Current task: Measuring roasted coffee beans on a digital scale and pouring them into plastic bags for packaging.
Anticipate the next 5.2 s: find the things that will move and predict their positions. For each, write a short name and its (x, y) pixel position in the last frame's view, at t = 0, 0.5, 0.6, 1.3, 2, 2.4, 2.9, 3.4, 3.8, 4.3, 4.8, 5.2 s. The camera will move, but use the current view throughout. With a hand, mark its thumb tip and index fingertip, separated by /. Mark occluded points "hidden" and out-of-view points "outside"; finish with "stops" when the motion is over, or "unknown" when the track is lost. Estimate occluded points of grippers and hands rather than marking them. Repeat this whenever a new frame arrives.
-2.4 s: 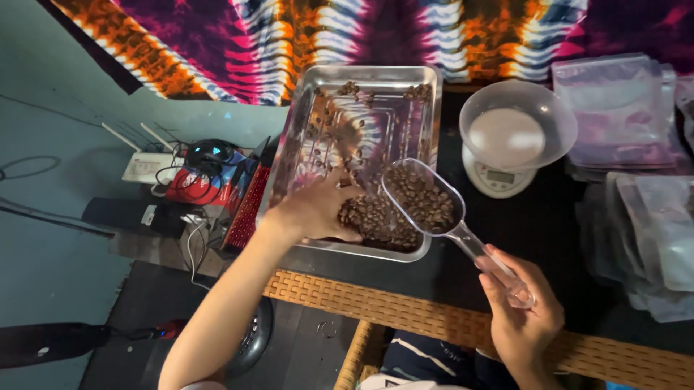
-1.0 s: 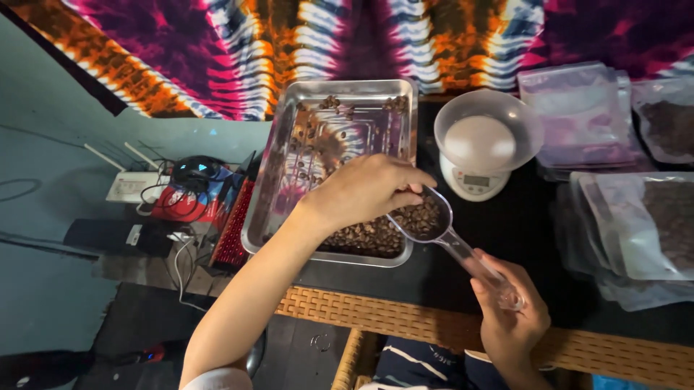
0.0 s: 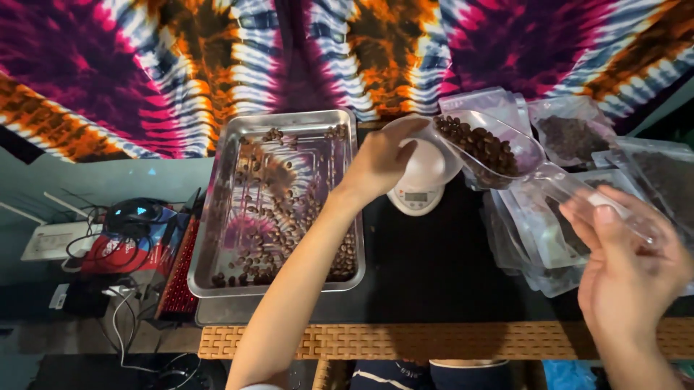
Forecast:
clear plastic scoop: (520, 165) (519, 154) (518, 154) (507, 138) (512, 136) (511, 134) (519, 135) (521, 133) (521, 134) (516, 137) (516, 140) (512, 143)
left hand: (410, 144)/(427, 119) (380, 182)/(377, 154) (371, 181)/(364, 152) (362, 180)/(358, 175) (361, 181)/(355, 182) stops
right hand: (599, 207)/(601, 193) (595, 179)/(600, 166) (596, 170)/(598, 158) (581, 141)/(586, 131) (591, 132)/(592, 123) (591, 129)/(594, 118) (604, 131)/(608, 116) (610, 131)/(612, 118) (606, 132)/(611, 118) (600, 136)/(606, 121) (600, 138)/(605, 126) (596, 140)/(597, 130)

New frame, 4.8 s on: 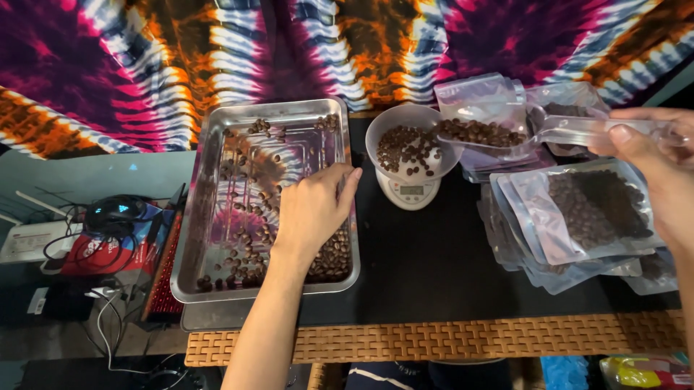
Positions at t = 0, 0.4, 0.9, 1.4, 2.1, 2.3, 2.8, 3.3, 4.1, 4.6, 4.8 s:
clear plastic scoop: (520, 128) (517, 131) (514, 135) (518, 135) (521, 131) (516, 131) (496, 132) (503, 145) (430, 208) (377, 232) (368, 235)
left hand: (357, 175)/(350, 176) (358, 175)/(351, 177) (374, 189)/(371, 170) (375, 190)/(373, 171) (374, 193)/(371, 174) (374, 192)/(372, 174) (372, 191)/(370, 174) (331, 245)/(323, 194) (335, 251)/(337, 232) (311, 205)/(313, 196) (344, 224)/(350, 206)
right hand: (612, 124)/(617, 111) (608, 126)/(608, 116) (604, 132)/(603, 125) (605, 133)/(605, 122) (594, 136)/(603, 126) (586, 133)/(596, 124) (538, 207)/(526, 178) (605, 180)/(592, 164) (501, 250)/(509, 232) (433, 262)/(435, 245) (417, 265)/(418, 248)

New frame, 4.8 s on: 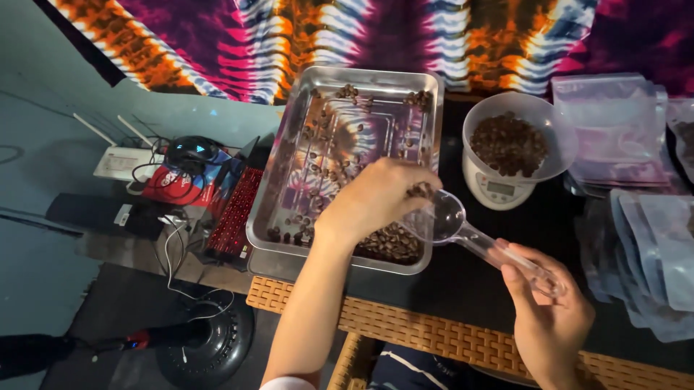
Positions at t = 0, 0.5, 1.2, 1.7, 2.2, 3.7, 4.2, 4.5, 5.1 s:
clear plastic scoop: (453, 225) (503, 214) (638, 151) (630, 140) (624, 145) (613, 192) (595, 185) (492, 221) (396, 203)
left hand: (432, 208)/(443, 191) (426, 145)/(431, 133) (438, 141)/(430, 141) (438, 143)/(430, 139) (436, 141)/(428, 140) (408, 248)/(410, 198) (406, 229)/(416, 218) (410, 176)/(404, 177) (406, 153)/(394, 155)
right hand: (506, 268)/(509, 251) (580, 286)/(590, 273) outside outside outside outside (686, 258)/(676, 238) (540, 282)/(559, 256) (483, 253)/(494, 215)

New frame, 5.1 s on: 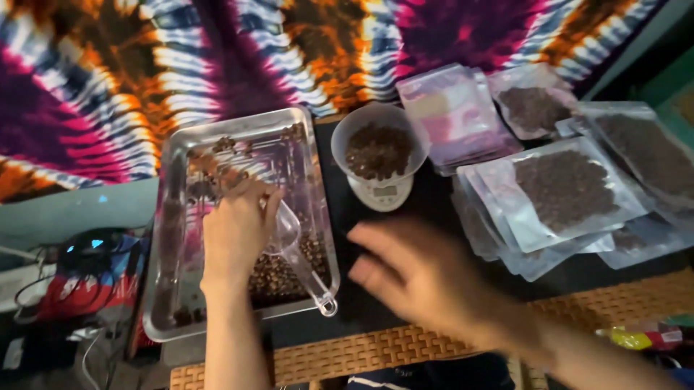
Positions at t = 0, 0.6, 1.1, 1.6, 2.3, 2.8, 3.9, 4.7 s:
translucent plastic weighing bowl: (380, 145) (380, 145) (380, 145) (380, 145) (380, 145) (380, 145) (376, 148) (401, 161)
clear zip pouch: (448, 112) (446, 108) (449, 120) (407, 190) (398, 259) (425, 299) (428, 289) (422, 282)
left hand: (280, 193)/(272, 199) (316, 202)/(303, 200) (310, 195)/(298, 194) (345, 216)/(369, 190) (398, 245)/(408, 240) (442, 279)/(436, 296) (411, 248)/(412, 246) (406, 247)/(408, 237)
right hand: (356, 273)/(353, 235) (438, 176)/(446, 146) (450, 134)/(458, 134) (402, 269)/(394, 269) (431, 263)/(433, 216) (461, 275)/(470, 283) (408, 149)/(431, 156) (458, 158)/(439, 110)

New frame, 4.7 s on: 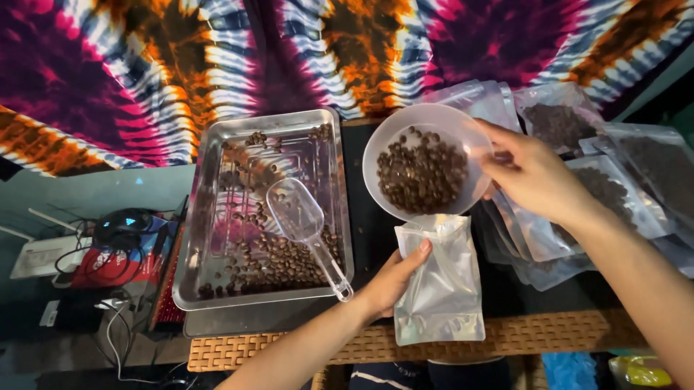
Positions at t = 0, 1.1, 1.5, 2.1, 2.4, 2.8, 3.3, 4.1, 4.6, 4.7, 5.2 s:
translucent plastic weighing bowl: (427, 163) (451, 180) (453, 181) (457, 182) (457, 183) (460, 183) (461, 185) (405, 145) (400, 152) stops
left hand: (426, 244)/(427, 238) (426, 245)/(430, 240) (426, 245)/(432, 241) (427, 247)/(433, 242) (429, 246)/(428, 241) (430, 245)/(430, 238) (421, 240)/(445, 246) (422, 238)/(434, 238) (425, 238)/(451, 243) (424, 239)/(442, 240) (423, 239)/(452, 256)
right hand: (483, 163)/(468, 117) (514, 183)/(509, 135) (516, 182)/(510, 139) (522, 186)/(519, 145) (524, 189)/(522, 149) (527, 190)/(526, 150) (537, 194)/(532, 166) (448, 137)/(435, 108) (436, 155)/(424, 114) (441, 151)/(428, 112) (428, 140)/(428, 110)

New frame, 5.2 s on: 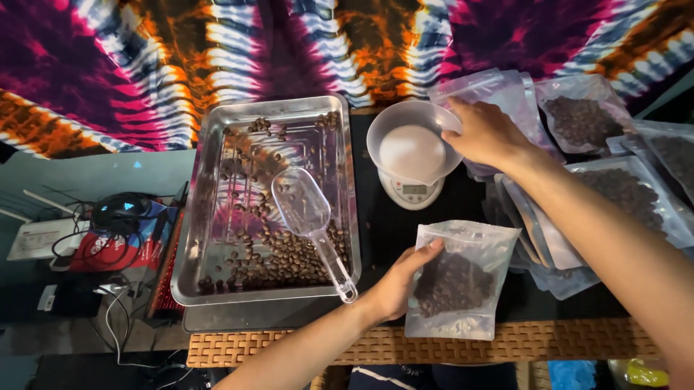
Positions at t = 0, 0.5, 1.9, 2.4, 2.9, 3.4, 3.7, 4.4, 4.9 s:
clear zip pouch: (457, 281) (497, 343) (386, 198) (433, 217) (434, 218) (426, 224) (421, 220) (447, 185) (634, 84)
left hand: (438, 241)/(467, 259) (478, 341)/(469, 341) (344, 159)/(352, 149) (407, 173)/(400, 164) (405, 178)/(400, 173) (432, 192)/(424, 180) (432, 191)/(425, 179) (384, 124)/(411, 127) (593, 123)/(591, 83)
right hand: (444, 132)/(444, 100) (553, 231)/(506, 212) (468, 219)/(459, 174) (473, 167)/(474, 177) (473, 162)/(476, 168) (441, 179)/(447, 178) (430, 184)/(439, 176) (479, 225)/(477, 194) (679, 148)/outside

